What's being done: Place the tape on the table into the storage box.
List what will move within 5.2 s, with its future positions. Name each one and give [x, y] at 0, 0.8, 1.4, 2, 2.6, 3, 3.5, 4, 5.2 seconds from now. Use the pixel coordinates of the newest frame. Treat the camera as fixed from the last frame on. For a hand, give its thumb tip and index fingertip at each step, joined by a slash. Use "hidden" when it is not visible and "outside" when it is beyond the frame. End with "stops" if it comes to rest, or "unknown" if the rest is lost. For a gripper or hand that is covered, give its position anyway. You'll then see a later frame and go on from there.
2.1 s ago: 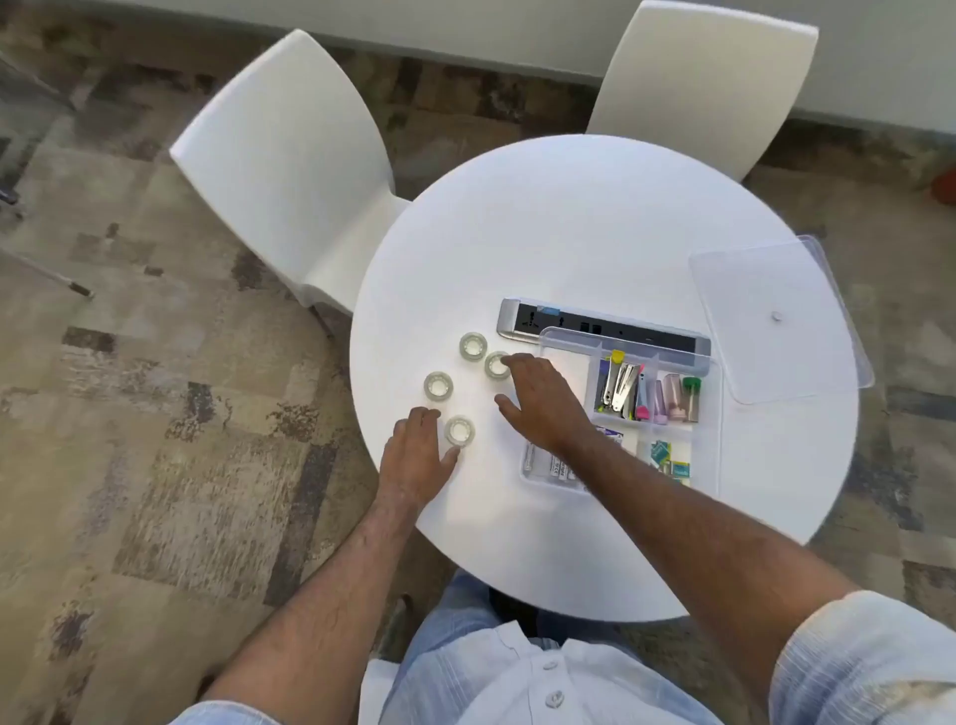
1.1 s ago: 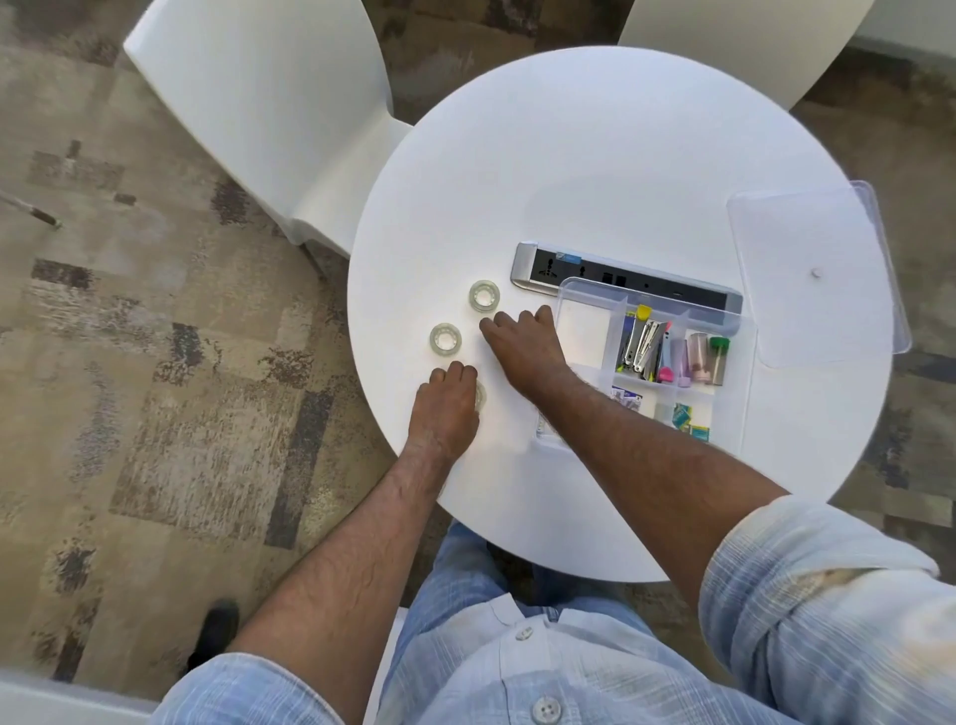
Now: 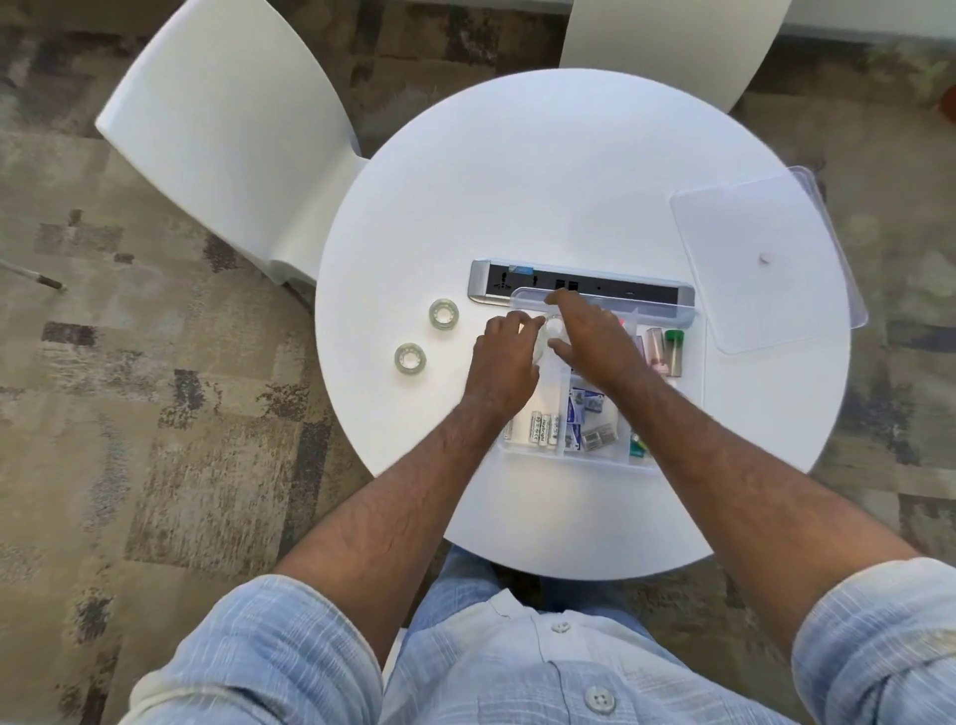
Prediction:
clear tape roll: [444, 314] [444, 314] [438, 320] [488, 321] [544, 323] [553, 325] [549, 324] [546, 324] hidden
clear tape roll: [409, 359] [409, 359] [405, 368] [399, 385] [509, 346] [541, 345] [532, 353] stops
left hand: [531, 366]/[534, 321] [420, 385]/[397, 349] [395, 394]/[406, 363] [407, 399]/[399, 364] [514, 365]/[506, 322] [541, 352]/[545, 314] [461, 359]/[445, 336] [472, 371]/[439, 333] [470, 370]/[436, 331]
right hand: [554, 346]/[551, 305] [452, 350]/[448, 331] [437, 357]/[440, 339] [455, 352]/[437, 342] [544, 344]/[547, 298] [572, 342]/[555, 297] [556, 347]/[553, 337] [520, 357]/[529, 363] [562, 366]/[542, 355]

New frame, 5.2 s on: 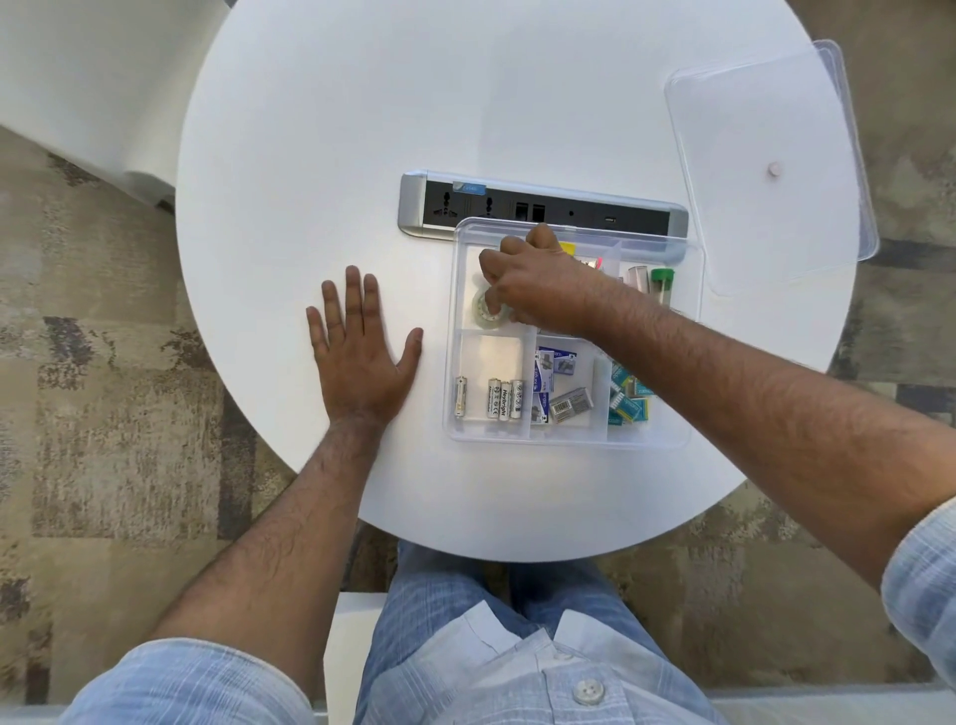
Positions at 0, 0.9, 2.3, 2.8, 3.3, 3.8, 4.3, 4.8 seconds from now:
right hand: [527, 321]/[502, 307] [520, 284]/[481, 283] [514, 284]/[503, 266] [515, 290]/[499, 266] [531, 281]/[490, 251] [496, 274]/[496, 249] [498, 274]/[499, 247] [518, 258]/[520, 236]

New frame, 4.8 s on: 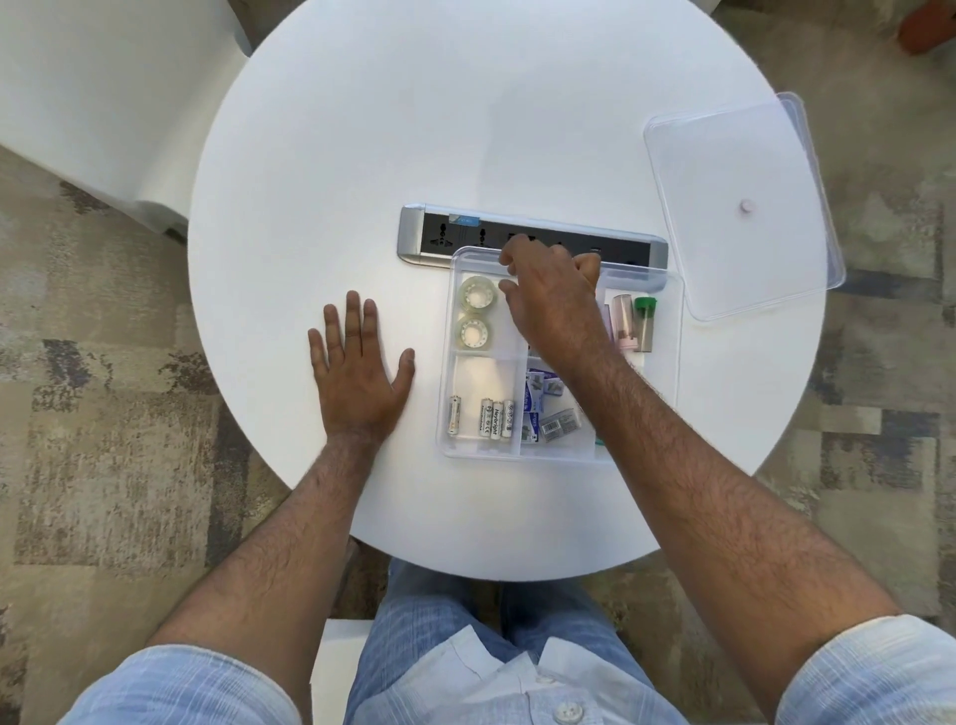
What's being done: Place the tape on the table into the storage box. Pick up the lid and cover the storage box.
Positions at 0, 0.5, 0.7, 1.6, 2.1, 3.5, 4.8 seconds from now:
clear plastic lid: [745, 206] [745, 206] [745, 206] [745, 206] [748, 208] [655, 302] [569, 362]
left hand: [401, 351]/[359, 303] [438, 257]/[420, 233] [537, 220]/[520, 196] [729, 178]/[708, 110] [743, 139]/[702, 94] [524, 255]/[526, 240] [445, 328]/[443, 301]
right hand: [509, 285]/[511, 264] [622, 305]/[635, 283] [699, 300]/[711, 285] [751, 310]/[789, 299] [761, 309]/[791, 299] [862, 338]/[812, 313] [688, 414]/[697, 382]

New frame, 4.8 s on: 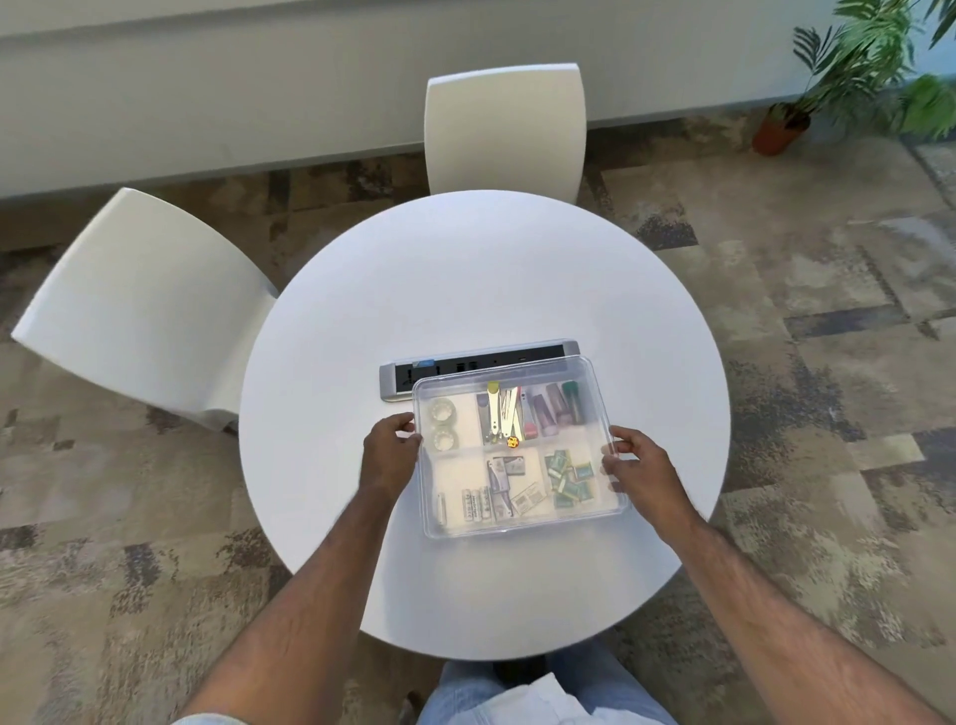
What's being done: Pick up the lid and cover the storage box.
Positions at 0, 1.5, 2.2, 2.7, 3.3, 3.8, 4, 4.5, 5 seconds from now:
left hand: [413, 438]/[410, 420] [417, 387]/[421, 389] [423, 439]/[411, 439] [435, 530]/[430, 530] [435, 534]/[423, 534] [413, 468]/[420, 470] [416, 457]/[421, 458] [410, 420]/[416, 412] [412, 443]/[412, 434]
right hand: [607, 458]/[607, 432] [581, 365]/[580, 372] [591, 418]/[595, 421] [609, 501]/[620, 504] [607, 506]/[618, 509] [609, 446]/[608, 455] [603, 438]/[603, 447] [589, 386]/[589, 385] [598, 420]/[596, 413]

